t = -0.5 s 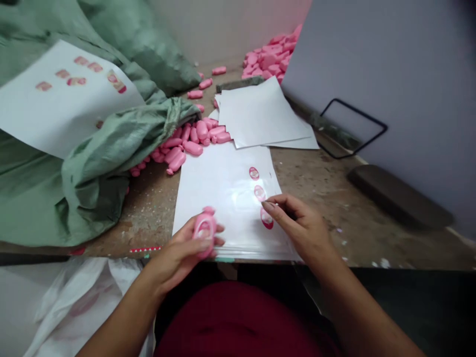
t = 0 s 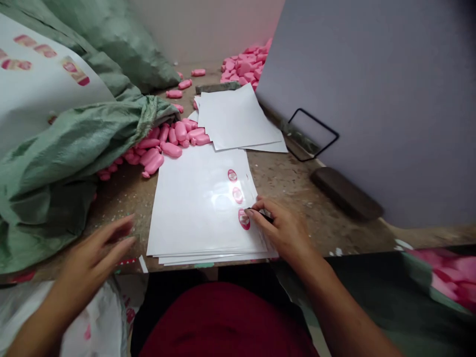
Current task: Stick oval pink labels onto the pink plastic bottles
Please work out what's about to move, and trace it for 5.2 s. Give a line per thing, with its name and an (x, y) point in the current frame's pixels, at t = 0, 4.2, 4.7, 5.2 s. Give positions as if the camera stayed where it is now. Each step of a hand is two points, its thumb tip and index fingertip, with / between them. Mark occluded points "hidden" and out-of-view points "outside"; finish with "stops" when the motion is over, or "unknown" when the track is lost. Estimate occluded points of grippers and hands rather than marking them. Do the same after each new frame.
black craft knife: (263, 214) (138, 314) (169, 292) (178, 295)
white plastic bag: (93, 322) (72, 339) (88, 344) (57, 345)
left hand: (132, 240)/(134, 223) (125, 332)/(124, 322) unknown
right hand: (250, 211)/(251, 215) (147, 323)/(138, 324) (175, 296)/(169, 304) (184, 287)/(174, 278)

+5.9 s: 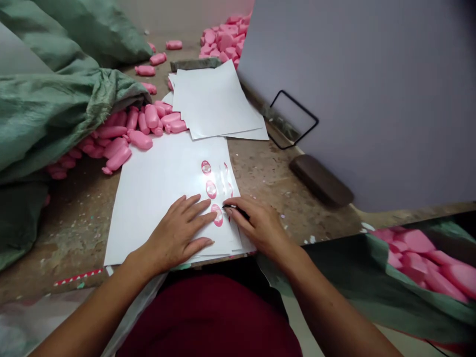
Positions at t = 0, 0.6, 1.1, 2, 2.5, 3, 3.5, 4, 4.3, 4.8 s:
pink plastic bottle: (140, 140) (140, 140) (140, 140) (140, 140) (143, 142) (161, 176) (189, 228) (194, 233) stops
oval pink label: (217, 215) (217, 215) (217, 215) (227, 202) (230, 216) (229, 210) (206, 244) (198, 241) stops
left hand: (210, 239)/(216, 215) (215, 236)/(220, 215) (215, 233)/(217, 208) (223, 247)/(215, 195) (149, 141)/(148, 139) unknown
right hand: (231, 208)/(223, 205) (226, 205)/(225, 208) (225, 204)/(223, 206) (231, 194)/(242, 203) (235, 200)/(239, 212) (235, 197)/(238, 202) (208, 226)/(209, 226) (203, 226)/(207, 229) (202, 224)/(207, 229) (200, 227)/(212, 235)

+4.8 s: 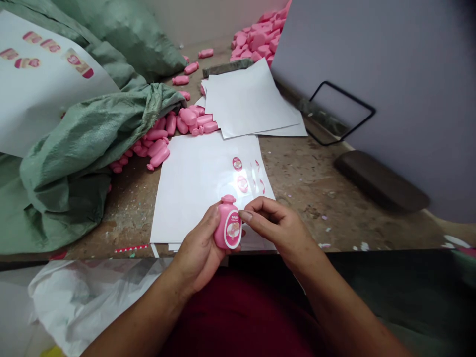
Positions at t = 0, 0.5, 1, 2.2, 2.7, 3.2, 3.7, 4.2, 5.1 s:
pink plastic bottle: (228, 224) (227, 223) (228, 224) (115, 284) hidden hidden hidden hidden hidden
pink plastic bottle: (159, 158) (159, 158) (159, 158) (159, 158) (164, 153) (175, 167) (201, 216) (239, 205) (222, 175)
black craft knife: hidden hidden hidden (268, 206) (272, 206) (280, 190) (261, 191) (258, 188) (256, 186)
left hand: (218, 205)/(232, 201) (218, 205)/(233, 201) (221, 206)/(234, 201) (124, 282)/(135, 255) (159, 156)/(161, 150) (182, 168)/(174, 149) (195, 214)/(208, 205) (233, 203)/(244, 198) (229, 173)/(226, 173)
right hand: (236, 213)/(246, 223) (235, 214)/(245, 222) (237, 212)/(245, 222) (249, 209)/(255, 198) (251, 205)/(255, 198) (267, 186)/(261, 187) (254, 186)/(247, 188) (253, 186)/(251, 187) (246, 185)/(251, 188)

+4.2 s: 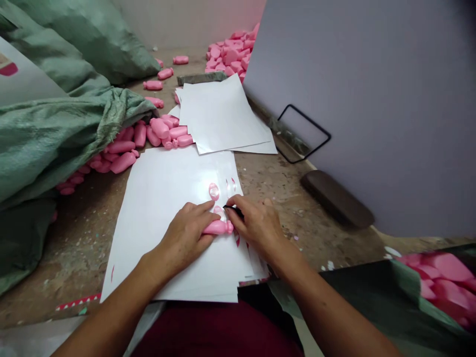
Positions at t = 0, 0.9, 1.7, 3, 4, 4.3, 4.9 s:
pink plastic bottle: (216, 228) (197, 196) (192, 201) (210, 245) (212, 243) (213, 248) (81, 341)
oval pink label: (218, 212) (218, 212) (220, 216) (215, 254) (214, 250) (217, 258) hidden
black craft knife: (235, 210) (232, 208) (235, 206) (252, 237) (249, 237) (235, 238) (238, 230)
left hand: (210, 230)/(221, 222) (204, 198)/(202, 195) (203, 206)/(199, 200) (194, 221)/(220, 218) (232, 258)/(221, 223) (238, 291)/(221, 221) (92, 344)/(115, 310)
right hand: (230, 208)/(228, 210) (223, 207)/(228, 210) (225, 206)/(228, 207) (223, 236)/(229, 243) (228, 229)/(230, 232) (212, 243)/(227, 223) unknown

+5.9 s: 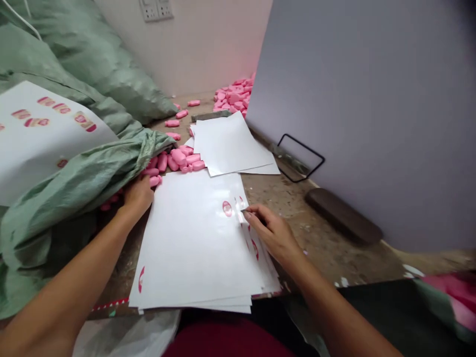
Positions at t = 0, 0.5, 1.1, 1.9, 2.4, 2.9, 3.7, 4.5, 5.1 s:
pink plastic bottle: (153, 181) (225, 222) (226, 224) (205, 197) (209, 257) (208, 265) (208, 265) (211, 275) (105, 350)
oval pink label: (227, 208) (227, 208) (227, 208) (246, 214) (220, 266) (213, 271) (211, 268) (213, 276) hidden
black craft knife: (257, 215) (240, 204) (238, 203) (263, 209) (238, 250) (233, 257) (231, 254) (238, 244) (276, 248)
left hand: (155, 187)/(158, 177) (213, 228)/(227, 225) (213, 228)/(230, 222) (212, 194)/(211, 194) (203, 235)/(215, 234) (191, 235)/(216, 238) (199, 241)/(215, 239) (229, 308)/(222, 248) outside/(115, 345)
right hand: (245, 213)/(242, 216) (236, 203)/(233, 203) (234, 202)/(232, 204) (244, 213)/(246, 210) (220, 255)/(227, 241) (215, 262)/(224, 244) (212, 259)/(221, 242) (218, 247)/(229, 240) (260, 247)/(265, 246)

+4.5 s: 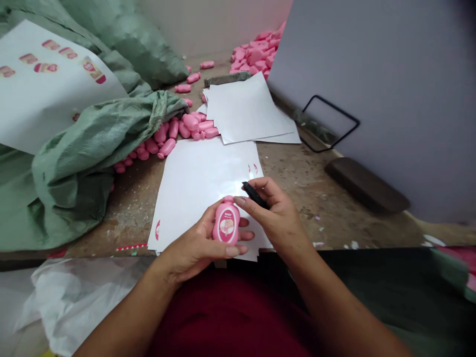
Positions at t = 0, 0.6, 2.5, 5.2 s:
pink plastic bottle: (226, 223) (131, 278) hidden hidden
black craft knife: (256, 196) (291, 209) (286, 88) hidden
left hand: (245, 244)/(237, 203) (138, 281)/(140, 275) (180, 223)/(182, 201) unknown
right hand: (235, 198)/(245, 194) (274, 208)/(279, 208) (275, 89)/(281, 83) unknown

